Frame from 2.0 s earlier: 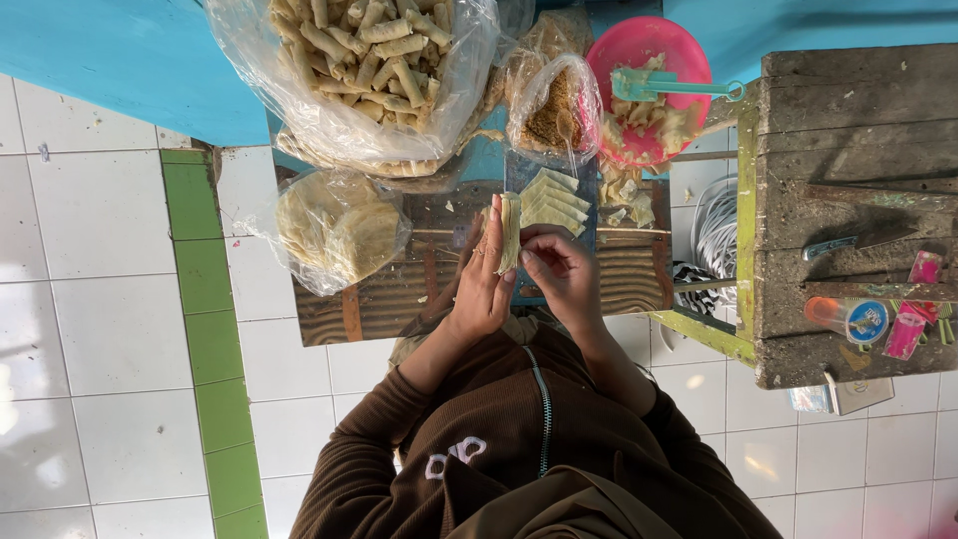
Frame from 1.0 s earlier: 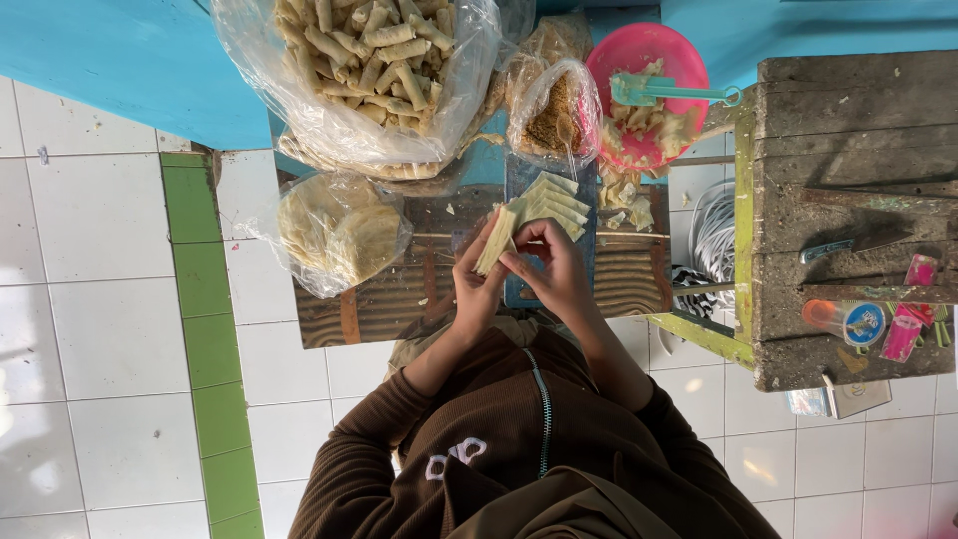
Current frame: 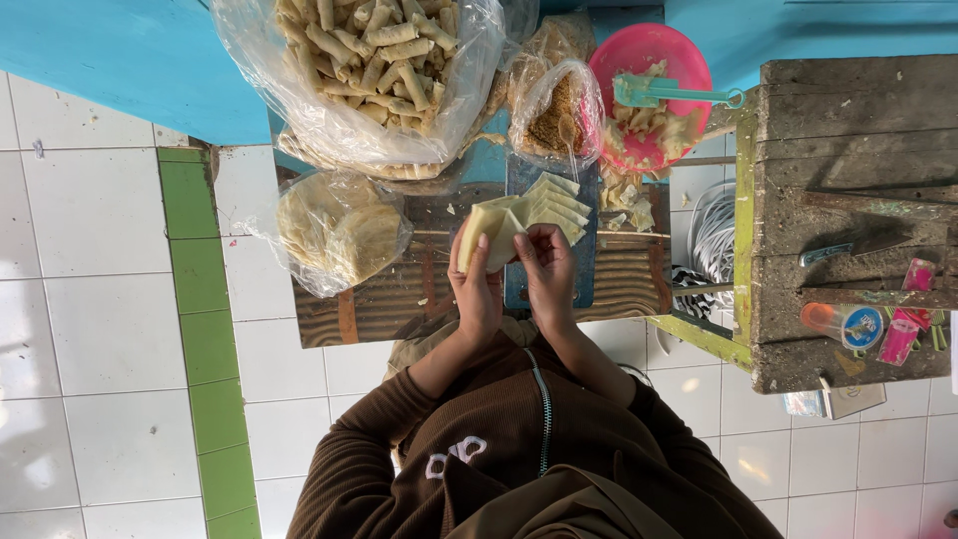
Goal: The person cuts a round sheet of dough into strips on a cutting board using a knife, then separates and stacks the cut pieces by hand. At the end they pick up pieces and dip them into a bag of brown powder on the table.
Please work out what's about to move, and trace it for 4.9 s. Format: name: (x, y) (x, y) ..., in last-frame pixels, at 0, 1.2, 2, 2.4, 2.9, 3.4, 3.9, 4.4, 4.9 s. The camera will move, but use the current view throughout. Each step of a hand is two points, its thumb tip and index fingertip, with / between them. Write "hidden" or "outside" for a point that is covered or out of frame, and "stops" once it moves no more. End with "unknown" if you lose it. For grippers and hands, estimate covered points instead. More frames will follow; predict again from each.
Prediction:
stack of quarter-round dough wrappers: (485, 237) (518, 285) (501, 258) (501, 244) (465, 232) (462, 230) (474, 233) (494, 232) (503, 230)
single thin dough wrapper: hidden hidden hidden (500, 286) (541, 231) (539, 236) (541, 234) stops
left hand: (480, 240)/(474, 215) (503, 254)/(523, 263) (487, 246)/(513, 253) (478, 236)/(504, 238) (448, 233)/(450, 220) (446, 233)/(447, 221) (461, 235)/(464, 224) (460, 240)/(479, 216) (490, 270)/(488, 217)
right hand: (520, 237)/(522, 236) (528, 277)/(523, 267) (520, 279)/(513, 273) (527, 294)/(516, 284) (553, 233)/(561, 216) (541, 238)/(552, 218) (554, 232)/(568, 212) (527, 241)/(533, 235) (516, 264)/(515, 254)

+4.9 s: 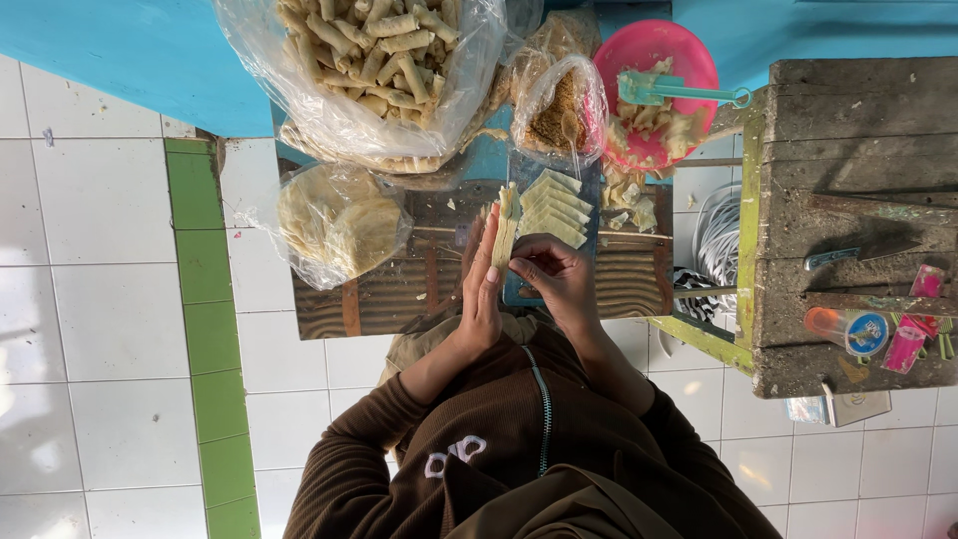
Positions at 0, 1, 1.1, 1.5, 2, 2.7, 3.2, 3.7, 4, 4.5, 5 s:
stack of quarter-round dough wrappers: (504, 228) (493, 230) (499, 233) (505, 240) (499, 249) (504, 246) (525, 269) (529, 279) (529, 280) (511, 290) (485, 259)
single thin dough wrapper: hidden hidden hidden (521, 238) (536, 250) (514, 251) (530, 265) (531, 267) (513, 257) (531, 246) (538, 240)
left hand: (490, 267)/(489, 213) (485, 267)/(471, 212) (497, 267)/(478, 213) (480, 255)/(491, 220) (502, 247)/(507, 234) (488, 244)/(506, 236) (503, 258)/(526, 257) (517, 251)/(531, 258) (524, 258)/(528, 263) (501, 265)/(506, 271) (470, 244)/(483, 247)
right hand: (517, 262)/(517, 252) (501, 270)/(503, 259) (503, 266)/(504, 258) (524, 258)/(526, 256) (566, 241)/(558, 242) (535, 265)/(537, 260) (539, 244)/(542, 240) (535, 251)/(537, 236) (538, 256)/(533, 247) (542, 237)/(545, 213) (546, 228)/(560, 201)

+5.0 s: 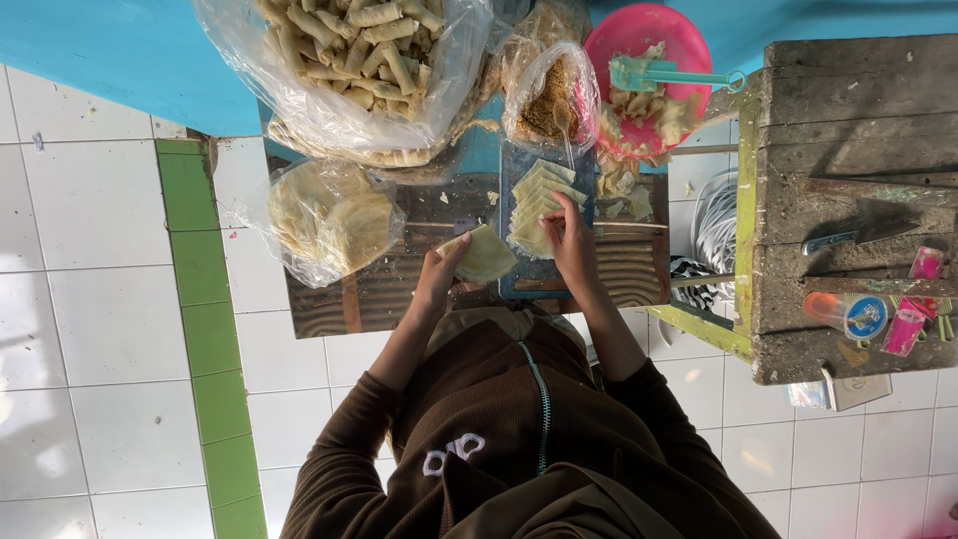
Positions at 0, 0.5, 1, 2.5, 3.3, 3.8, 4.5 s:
stack of quarter-round dough wrappers: (481, 255) (502, 242) (508, 224) (500, 227) (509, 233) (498, 244) (518, 256)
single thin dough wrapper: hidden hidden hidden hidden (524, 222) (552, 232) (531, 238)
left hand: (464, 239)/(478, 242) (455, 227)/(497, 223) (482, 249)/(499, 222) (494, 269)/(481, 216) (489, 261)/(497, 225) (460, 244)/(480, 218) (485, 243)/(511, 236)
right hand: (541, 222)/(554, 193) (518, 252)/(520, 244) (509, 257)/(518, 244) (524, 270)/(520, 263) (526, 256)/(524, 255) (599, 225)/(585, 226) (534, 236)/(538, 227)

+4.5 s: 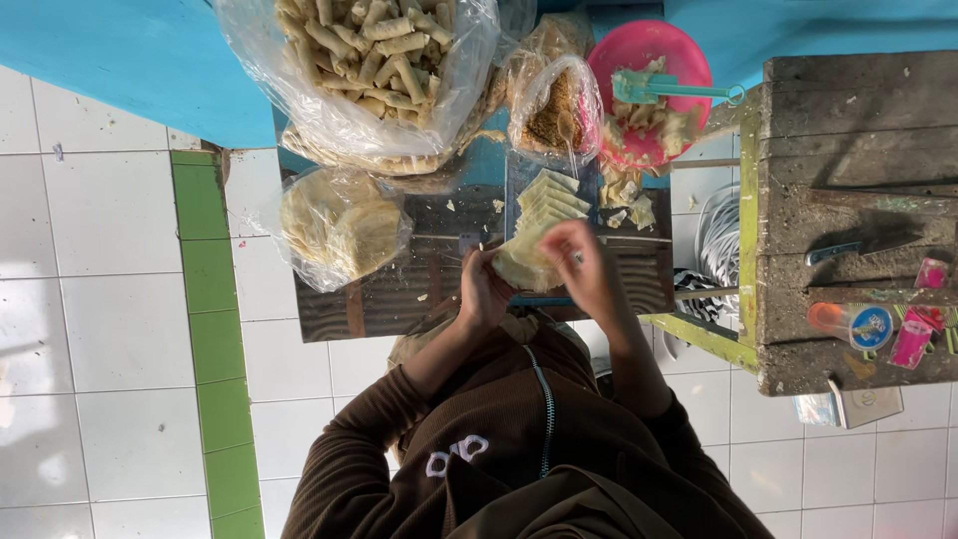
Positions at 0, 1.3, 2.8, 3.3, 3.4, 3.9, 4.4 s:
stack of quarter-round dough wrappers: (522, 265) (500, 248) (488, 247) (465, 245) (462, 246) (471, 233) (471, 233)
single thin dough wrapper: hidden hidden (629, 240) (547, 263) stops
left hand: (490, 252)/(516, 246) (469, 255)/(486, 242) (450, 247)/(470, 249) (422, 252)/(441, 244) (420, 253)/(440, 246) (456, 219)/(454, 215) (469, 240)/(450, 216)
right hand: (538, 245)/(542, 237) (524, 255)/(533, 250) (656, 233)/(652, 230) (527, 271)/(525, 258) (526, 270)/(526, 256) (655, 176)/(661, 165) (646, 118)/(633, 106)

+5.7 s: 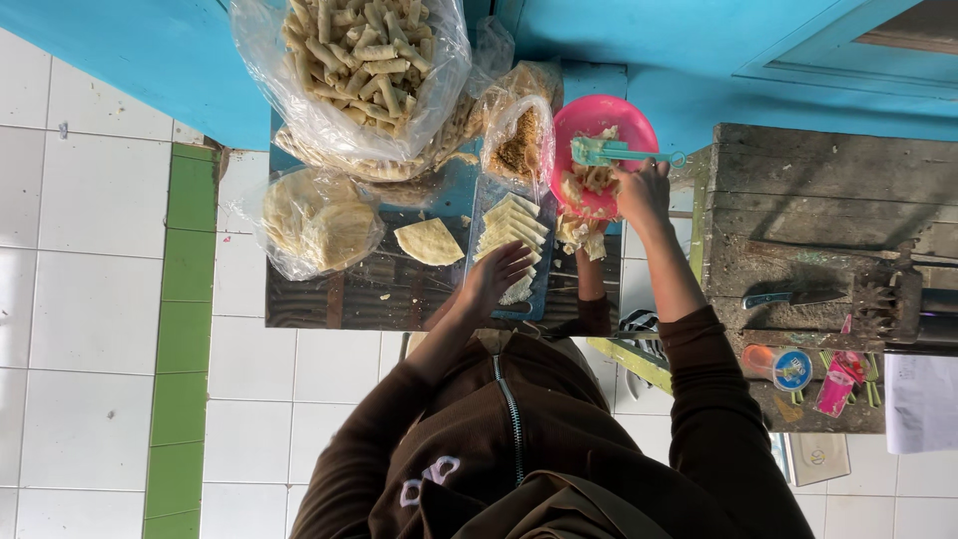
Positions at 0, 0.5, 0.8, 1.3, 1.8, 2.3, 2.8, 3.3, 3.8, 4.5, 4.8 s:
left hand: (502, 245)/(523, 239) (535, 187)/(570, 207) (534, 190)/(567, 209) (495, 267)/(493, 232) (508, 266)/(502, 226) (510, 266)/(498, 225) (508, 270)/(500, 231) (512, 275)/(500, 233) (513, 279)/(499, 234) (511, 278)/(498, 235) (515, 270)/(502, 232)
right hand: (619, 183)/(606, 158) (611, 187)/(600, 184) (614, 195)/(605, 185) (534, 272)/(508, 263) (541, 276)/(525, 252) (504, 257)/(526, 240) (506, 219)/(532, 197) (515, 273)/(541, 257) (509, 253)/(533, 241) (533, 180)/(537, 161) (533, 173)/(537, 152)

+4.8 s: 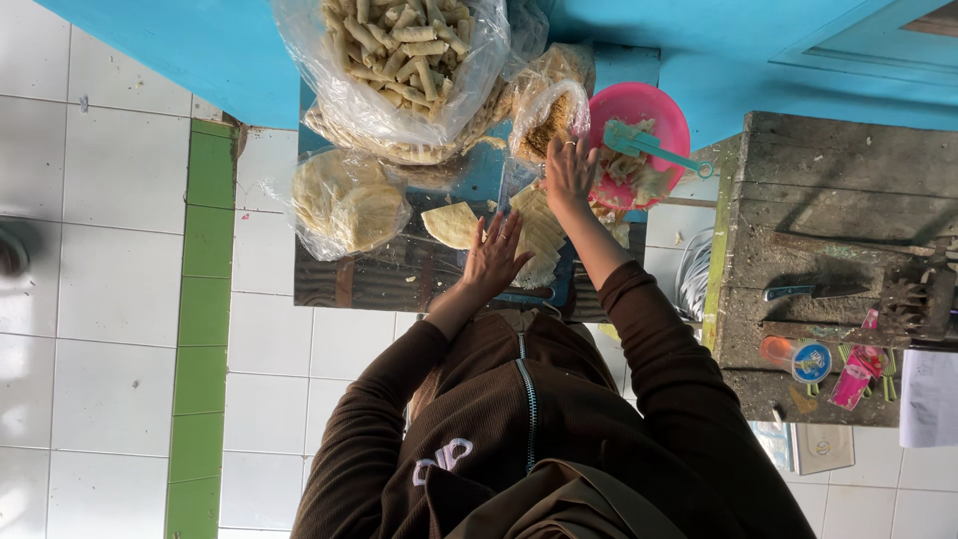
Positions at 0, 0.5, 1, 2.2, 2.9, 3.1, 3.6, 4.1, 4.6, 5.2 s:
left hand: (533, 254)/(521, 216) (530, 232)/(525, 205) (517, 224)/(529, 206) (520, 222)/(529, 205) (516, 227)/(529, 209) (528, 252)/(527, 209) (524, 253)/(524, 205) (527, 249)/(527, 205) (528, 245)/(526, 205) (524, 257)/(515, 238)
right hand: (555, 156)/(560, 135) (536, 176)/(558, 163) (543, 196)/(561, 164) (541, 187)/(561, 177) (544, 217)/(568, 211) (529, 248)/(560, 233) (550, 259)/(557, 245) (559, 263)/(574, 244) (552, 250)/(554, 237) (551, 253)/(581, 243)

